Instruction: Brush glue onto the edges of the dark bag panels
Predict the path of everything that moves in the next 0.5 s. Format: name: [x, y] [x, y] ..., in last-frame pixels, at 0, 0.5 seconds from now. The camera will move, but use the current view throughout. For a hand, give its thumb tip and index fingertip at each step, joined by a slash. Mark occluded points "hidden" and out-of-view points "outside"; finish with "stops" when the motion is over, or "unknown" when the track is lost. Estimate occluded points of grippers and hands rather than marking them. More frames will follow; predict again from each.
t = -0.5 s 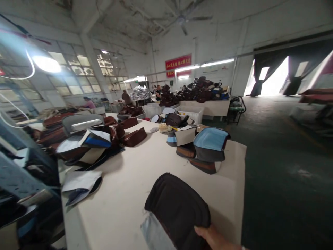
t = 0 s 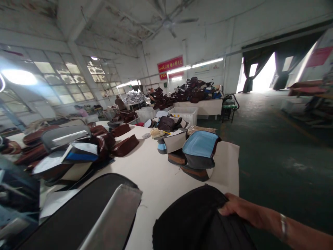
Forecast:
dark brown bag panel with blue stripe and white flap: [200, 222] [223, 141]
right hand: [222, 209]/[218, 204] [243, 142]/[240, 142]

